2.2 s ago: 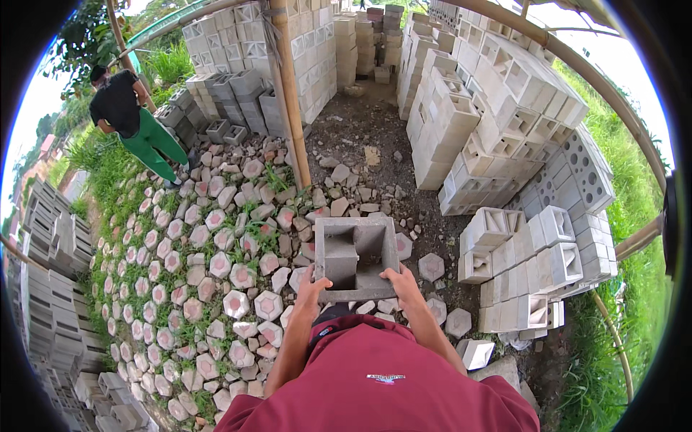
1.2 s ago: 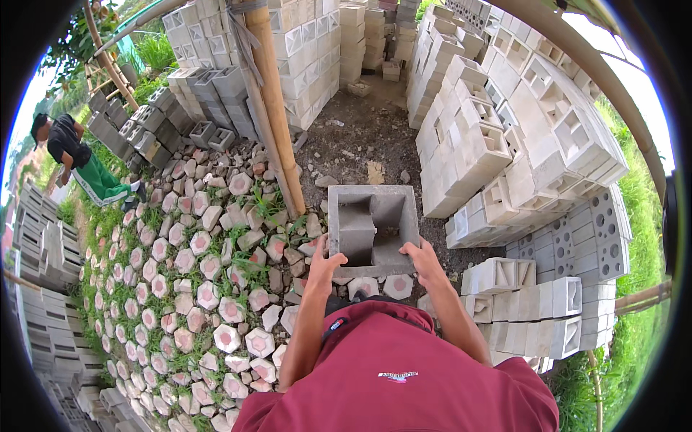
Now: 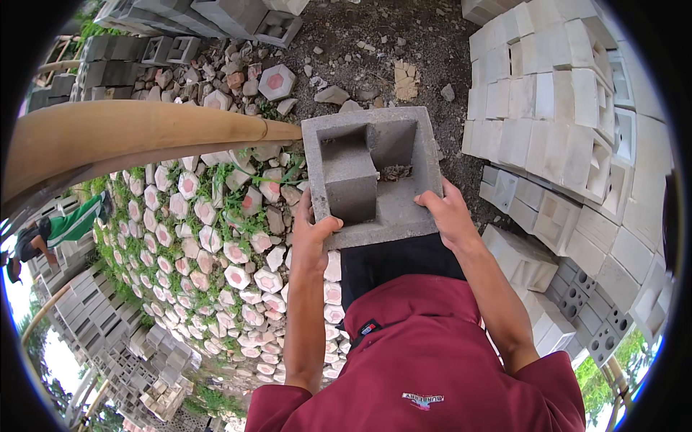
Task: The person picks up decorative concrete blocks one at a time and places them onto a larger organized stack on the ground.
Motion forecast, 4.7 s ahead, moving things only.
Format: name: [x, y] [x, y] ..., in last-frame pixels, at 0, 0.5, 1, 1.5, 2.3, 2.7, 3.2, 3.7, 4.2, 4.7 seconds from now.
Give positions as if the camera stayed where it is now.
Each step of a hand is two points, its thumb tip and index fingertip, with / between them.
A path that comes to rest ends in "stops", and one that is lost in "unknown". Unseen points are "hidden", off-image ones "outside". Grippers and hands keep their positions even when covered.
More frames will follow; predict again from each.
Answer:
grey decorative concrete block: [373, 176] [407, 4] outside outside outside outside stops
left hand: [338, 222]/[321, 183] [397, 75]/[363, 61] outside/[301, 0] outside [237, 1]/[234, 11] [218, 3]/[215, 8] [219, 1]/[214, 10] [218, 2]/[210, 16] [224, 1]/[214, 16] [226, 1]/[216, 16]
right hand: [421, 195]/[416, 173] [457, 31]/[437, 20] outside outside outside outside outside outside outside outside

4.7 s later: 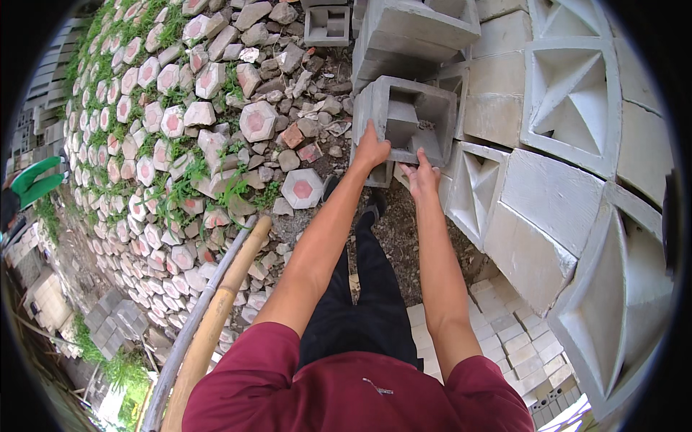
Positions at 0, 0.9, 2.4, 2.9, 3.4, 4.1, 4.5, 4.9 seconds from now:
left hand: [387, 143]/[365, 120] [317, 259]/[312, 243] [348, 415]/[342, 411] [286, 399]/[283, 394] [238, 402]/[236, 399] [203, 383]/[204, 380] [176, 368]/[177, 365] [162, 365]/[163, 363]
right hand: [421, 148]/[422, 150] [401, 237]/[392, 233] [318, 410]/[321, 404] [271, 384]/[270, 377] [223, 394]/[216, 388] [192, 383]/[192, 380] [168, 366]/[166, 361] [153, 362]/[152, 359]

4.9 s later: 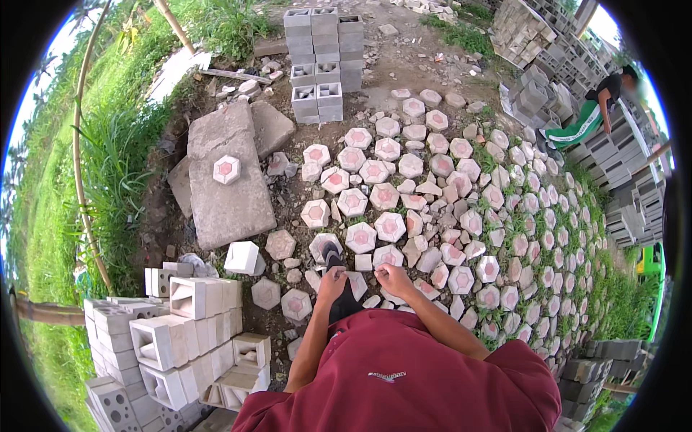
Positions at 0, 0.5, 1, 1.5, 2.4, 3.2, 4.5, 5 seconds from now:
grey decorative concrete block: [328, 71] [328, 71] [328, 71] [328, 71] [328, 71] [328, 71] [331, 73] [332, 45]
left hand: [345, 271]/[344, 268] [313, 187]/[313, 187] [308, 145]/[307, 147] [318, 106]/[318, 106] [307, 74]/[307, 76] [316, 63]/[315, 65] [331, 79]/[332, 83] [323, 53]/[324, 56]
right hand: [376, 274]/[378, 270] [345, 184]/[348, 183] [338, 136]/[342, 137] [341, 113]/[344, 114] [327, 76]/[329, 74] [336, 64]/[339, 64] [343, 72]/[348, 74] [344, 47]/[351, 53]

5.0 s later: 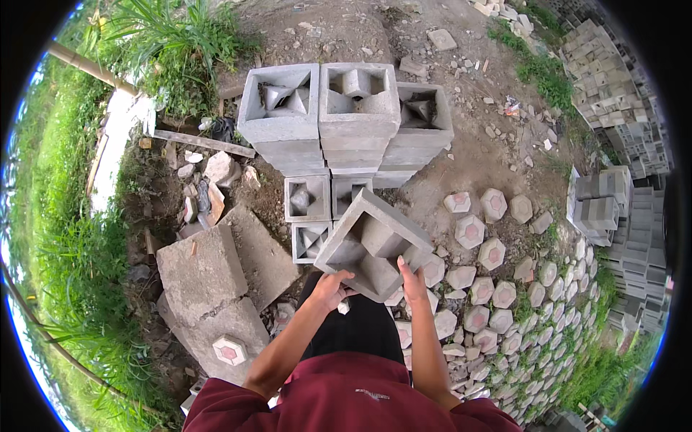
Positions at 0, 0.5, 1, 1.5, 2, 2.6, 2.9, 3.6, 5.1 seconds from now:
grey decorative concrete block: [373, 245] [386, 251] [426, 343] outside outside outside outside outside outside
left hand: [352, 273]/[354, 265] [341, 265]/[343, 250] [375, 289]/[394, 282] [434, 418]/[438, 410] outside outside outside outside outside
right hand: [402, 260]/[410, 249] [405, 293]/[421, 275] [415, 373]/[432, 360] outside outside outside outside outside outside

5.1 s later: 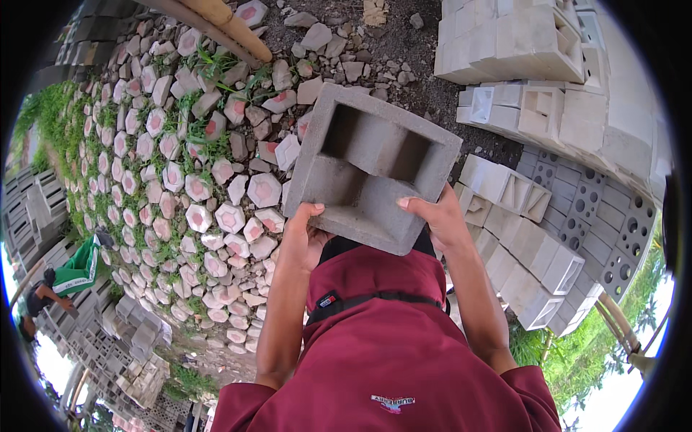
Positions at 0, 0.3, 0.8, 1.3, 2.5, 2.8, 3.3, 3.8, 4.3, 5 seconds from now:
grey decorative concrete block: [372, 167] [408, 71] [460, 12] outside hidden hidden hidden hidden hidden hidden
left hand: [317, 202]/[325, 194] [353, 122]/[356, 125] [395, 43]/[390, 52] outside unknown
right hand: [403, 201]/[413, 167] [431, 113]/[436, 90] [476, 56]/[476, 47] outside unknown

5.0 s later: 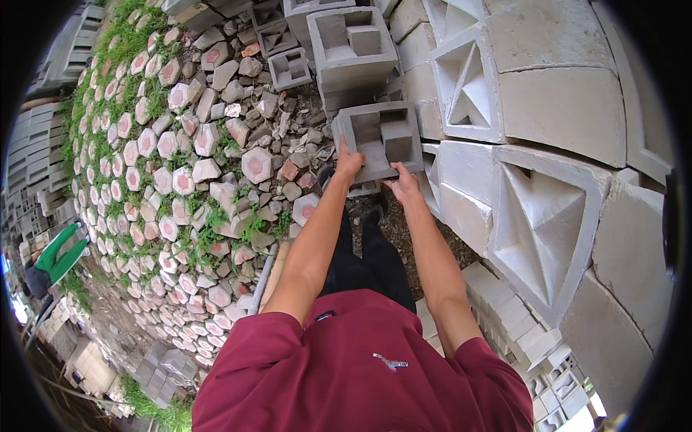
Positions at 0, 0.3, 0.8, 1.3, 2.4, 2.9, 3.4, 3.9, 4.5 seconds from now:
left hand: [362, 159]/[342, 134] [365, 156]/[343, 134] [364, 159]/[342, 137] [363, 158]/[341, 136] [341, 261]/[335, 251] [351, 325]/[345, 317] [381, 370]/[375, 366] [388, 379]/[384, 374] [327, 390]/[325, 385]

